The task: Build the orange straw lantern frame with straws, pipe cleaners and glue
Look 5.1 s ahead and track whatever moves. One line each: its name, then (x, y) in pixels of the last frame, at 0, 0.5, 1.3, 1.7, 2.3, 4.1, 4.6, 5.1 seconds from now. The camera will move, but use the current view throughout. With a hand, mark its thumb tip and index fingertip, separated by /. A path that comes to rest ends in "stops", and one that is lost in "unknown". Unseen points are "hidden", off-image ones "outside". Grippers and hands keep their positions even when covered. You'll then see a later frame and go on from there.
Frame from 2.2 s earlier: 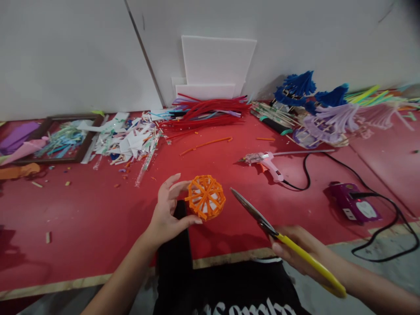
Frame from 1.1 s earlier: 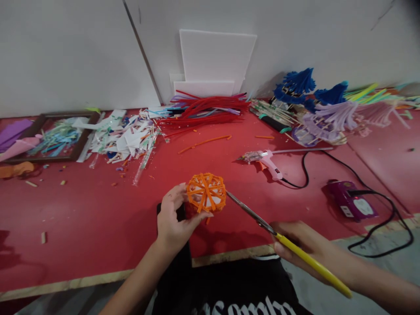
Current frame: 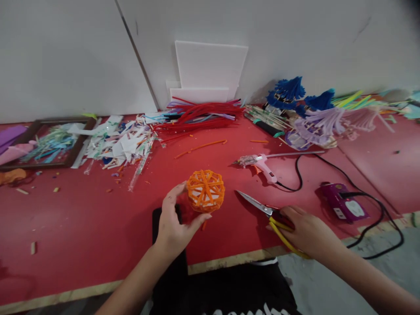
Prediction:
orange lantern frame: (205, 192) (204, 193) (204, 193) (204, 193) (204, 193) (204, 193) (204, 193) (204, 183)
yellow and red handled scissors: (274, 216) (265, 215) stops
left hand: (206, 213)/(181, 189) (203, 226)/(200, 222) (178, 160)/(182, 157) (191, 154)/(190, 147) (188, 151)/(185, 144) unknown
right hand: (272, 222)/(280, 221) (262, 185)/(254, 180) (262, 189)/(254, 193) (244, 172)/(236, 170) (222, 152)/(221, 145) (243, 149)/(246, 151) (272, 167)/(274, 173) (229, 171)/(228, 173)

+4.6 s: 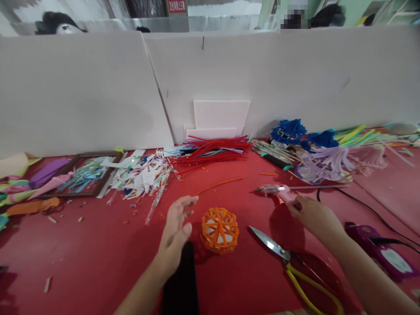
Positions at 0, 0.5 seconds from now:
orange lantern frame: (220, 230) (220, 216)
left hand: (192, 222)/(193, 199) (229, 231)/(203, 208)
right hand: (288, 201)/(292, 208) (244, 205)/(243, 207)

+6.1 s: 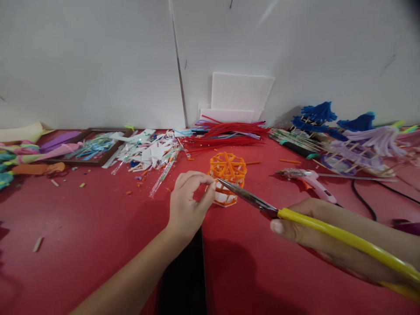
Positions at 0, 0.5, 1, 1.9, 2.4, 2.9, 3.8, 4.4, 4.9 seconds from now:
orange lantern frame: (227, 178) (227, 178) (233, 185) (246, 201) (248, 196) (248, 199) (249, 207) (243, 209) (246, 205)
yellow and red handled scissors: (281, 214) (300, 227) (323, 243) stops
left hand: (209, 183)/(213, 185) (170, 169)/(177, 167) unknown

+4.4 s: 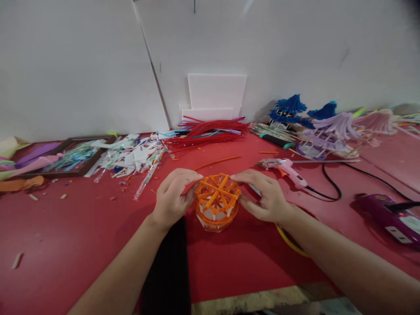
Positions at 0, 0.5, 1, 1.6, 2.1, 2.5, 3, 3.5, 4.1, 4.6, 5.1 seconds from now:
orange lantern frame: (217, 201) (224, 198) (223, 179) (223, 178) (223, 178) (220, 176) (214, 176) (222, 184) (220, 188) (219, 189) (216, 188)
left hand: (198, 182)/(202, 180) (201, 182)/(202, 179) (188, 171)/(186, 170) (177, 164)/(182, 160) unknown
right hand: (242, 193)/(231, 183) (241, 188)/(240, 188) (240, 174)/(236, 168) (240, 176)/(236, 167) (238, 175)/(233, 170) (240, 177)/(230, 167) (236, 189)/(222, 173) (240, 177)/(234, 168) (241, 182)/(234, 181) (241, 188)/(236, 185) (235, 187)/(238, 187)

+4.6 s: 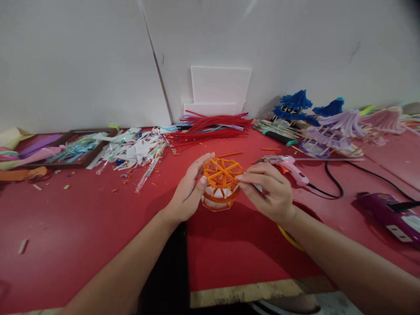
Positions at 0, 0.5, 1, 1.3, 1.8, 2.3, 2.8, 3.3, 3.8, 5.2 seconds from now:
left hand: (206, 179)/(211, 155) (199, 186)/(202, 152) (224, 202)/(203, 151) (223, 199)/(207, 154) (222, 201)/(211, 160) (220, 197)/(209, 160) (220, 198)/(209, 160) (221, 200)/(213, 160) (221, 200)/(213, 160) (221, 208)/(203, 155)
right hand: (242, 182)/(238, 179) (236, 181)/(239, 182) (236, 183)/(236, 183) (234, 193)/(234, 190) (237, 190)/(237, 189) (238, 189)/(232, 189) (239, 189)/(234, 190) (239, 194)/(232, 189) (240, 193)/(230, 194) (243, 175)/(239, 172)

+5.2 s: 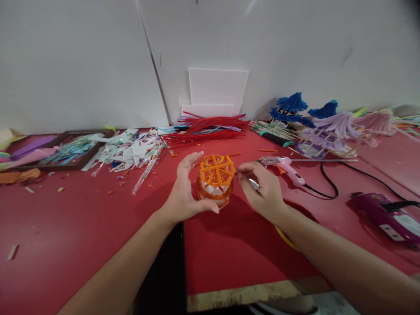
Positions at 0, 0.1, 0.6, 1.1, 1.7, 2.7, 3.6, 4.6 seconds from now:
red pipe cleaner: hidden hidden hidden hidden hidden (202, 134) (241, 161) (258, 186)
left hand: (218, 210)/(201, 156) (223, 213)/(206, 160) (210, 191)/(201, 158) (207, 187)/(211, 165) (201, 192)/(198, 158) (204, 190)/(201, 163) (185, 161)/(195, 161) (214, 183)/(215, 181)
right hand: (240, 177)/(237, 173) (237, 177)/(234, 176) (226, 175)/(231, 186) (242, 186)/(234, 188) (239, 166)/(238, 155) (194, 139)/(193, 134) (256, 165)/(242, 165) (247, 185)/(235, 190)

